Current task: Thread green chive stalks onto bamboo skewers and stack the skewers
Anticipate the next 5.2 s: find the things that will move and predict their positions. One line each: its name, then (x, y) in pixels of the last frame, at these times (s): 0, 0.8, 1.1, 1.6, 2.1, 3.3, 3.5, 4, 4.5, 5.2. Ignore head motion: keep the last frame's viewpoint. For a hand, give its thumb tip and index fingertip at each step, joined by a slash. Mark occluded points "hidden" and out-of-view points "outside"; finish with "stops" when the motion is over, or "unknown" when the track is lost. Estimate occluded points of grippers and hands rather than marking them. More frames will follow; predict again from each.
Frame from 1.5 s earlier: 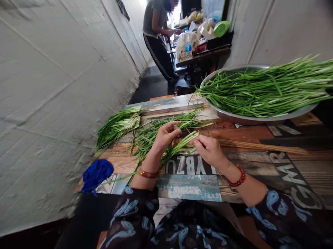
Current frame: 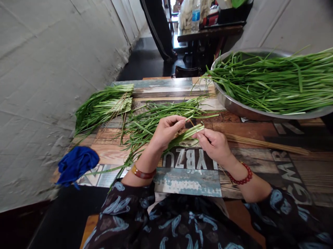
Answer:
bamboo skewer threaded with chives: (191, 132) (190, 133) (190, 132) (190, 133) (189, 133) (187, 137) (186, 136) (185, 136) (186, 133) (188, 134)
left hand: (189, 121)/(188, 123) (186, 120)/(186, 122) (185, 120)/(186, 123) (186, 122)/(185, 123) (186, 123)/(185, 125) (188, 131)/(186, 138) (187, 128)/(184, 139) (189, 128)/(182, 140) (191, 133)/(186, 143) (190, 130)/(188, 145)
right hand: (198, 135)/(193, 140) (196, 136)/(190, 141) (195, 137)/(189, 140) (196, 137)/(189, 140) (195, 137)/(189, 142) (192, 141)/(192, 144) (194, 140)/(192, 145) (194, 139)/(193, 146) (194, 138)/(194, 147) (195, 143)/(193, 150)

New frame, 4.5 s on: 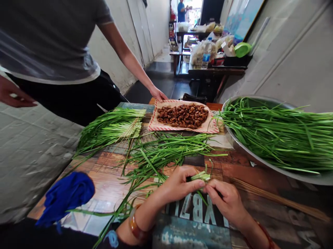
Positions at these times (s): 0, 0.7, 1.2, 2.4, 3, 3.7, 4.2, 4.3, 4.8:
bamboo skewer threaded with chives: (200, 178) (201, 179) (204, 182) (192, 178) (192, 176) (193, 176) (192, 174) (192, 174) (194, 178)
left hand: (207, 183)/(200, 192) (207, 180)/(201, 194) (204, 177)/(201, 192) (164, 125)/(164, 126) (160, 122)/(160, 125) (162, 120)/(161, 124) (161, 124)/(162, 126) (162, 125)/(163, 126) (179, 158)/(178, 154)
right hand: (208, 186)/(207, 196) (208, 190)/(205, 199) (208, 192)/(205, 200) (209, 182)/(206, 190) (207, 182)/(205, 190) (207, 181)/(205, 190) (207, 180)/(204, 188) (207, 180)/(204, 188) (209, 183)/(207, 189)

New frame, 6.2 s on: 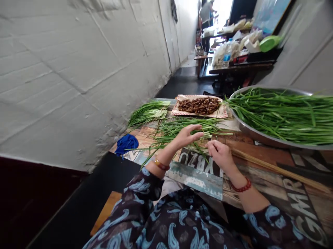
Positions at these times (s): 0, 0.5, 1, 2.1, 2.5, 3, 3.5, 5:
left hand: (203, 134)/(203, 129) (208, 139)/(202, 146) (199, 125)/(200, 127) (198, 128)/(199, 131) (198, 127)/(196, 129) (199, 128)/(200, 131) (200, 129)/(200, 133) (201, 131)/(201, 133)

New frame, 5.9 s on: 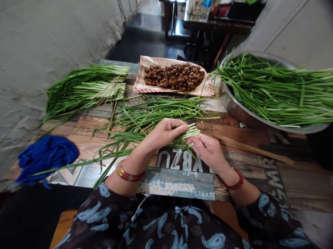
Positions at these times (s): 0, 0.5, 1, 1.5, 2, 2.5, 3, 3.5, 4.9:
green chive stalk: hidden hidden hidden hidden hidden (185, 102) (172, 113) (175, 120) (179, 124)
left hand: (191, 128)/(187, 139) (190, 128)/(187, 136) (182, 112)/(183, 113) (191, 107)/(191, 109) (193, 109)/(192, 109) (190, 106)/(190, 107) (184, 115)/(182, 113) (177, 119)/(182, 118) (188, 124)/(189, 125)

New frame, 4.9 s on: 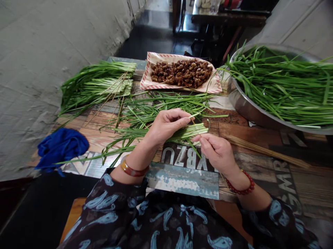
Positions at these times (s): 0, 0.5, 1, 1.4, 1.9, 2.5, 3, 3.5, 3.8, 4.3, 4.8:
bamboo skewer threaded with chives: (195, 131) (195, 131) (194, 131) (194, 130) (194, 130) (192, 131) (192, 128) (190, 130) (191, 129) (192, 125) (186, 128)
left hand: (193, 120)/(194, 122) (192, 119)/(195, 120) (192, 119)/(194, 120) (192, 118)/(193, 120) (191, 120)/(191, 123) (192, 125)/(190, 130) (192, 123)/(190, 131) (193, 126)/(177, 136) (195, 129)/(189, 139) (196, 122)/(192, 126) (204, 100)/(204, 100)

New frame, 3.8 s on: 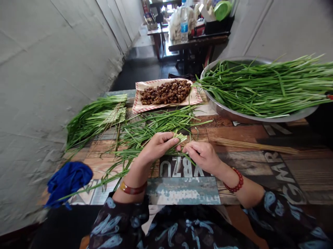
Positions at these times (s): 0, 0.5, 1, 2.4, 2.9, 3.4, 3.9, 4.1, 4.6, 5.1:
green chive stalk: hidden hidden (182, 110) (170, 133) (171, 134) (171, 134) (176, 138) (174, 138) (175, 138) hidden
left hand: (181, 140)/(179, 150) (180, 134)/(180, 138) (188, 113)/(189, 112) (176, 132)/(179, 131) (176, 133)/(178, 133) (176, 134)/(178, 134) (179, 137)/(180, 140) (178, 138)/(180, 139) (179, 137)/(179, 144) (180, 138)/(177, 148)

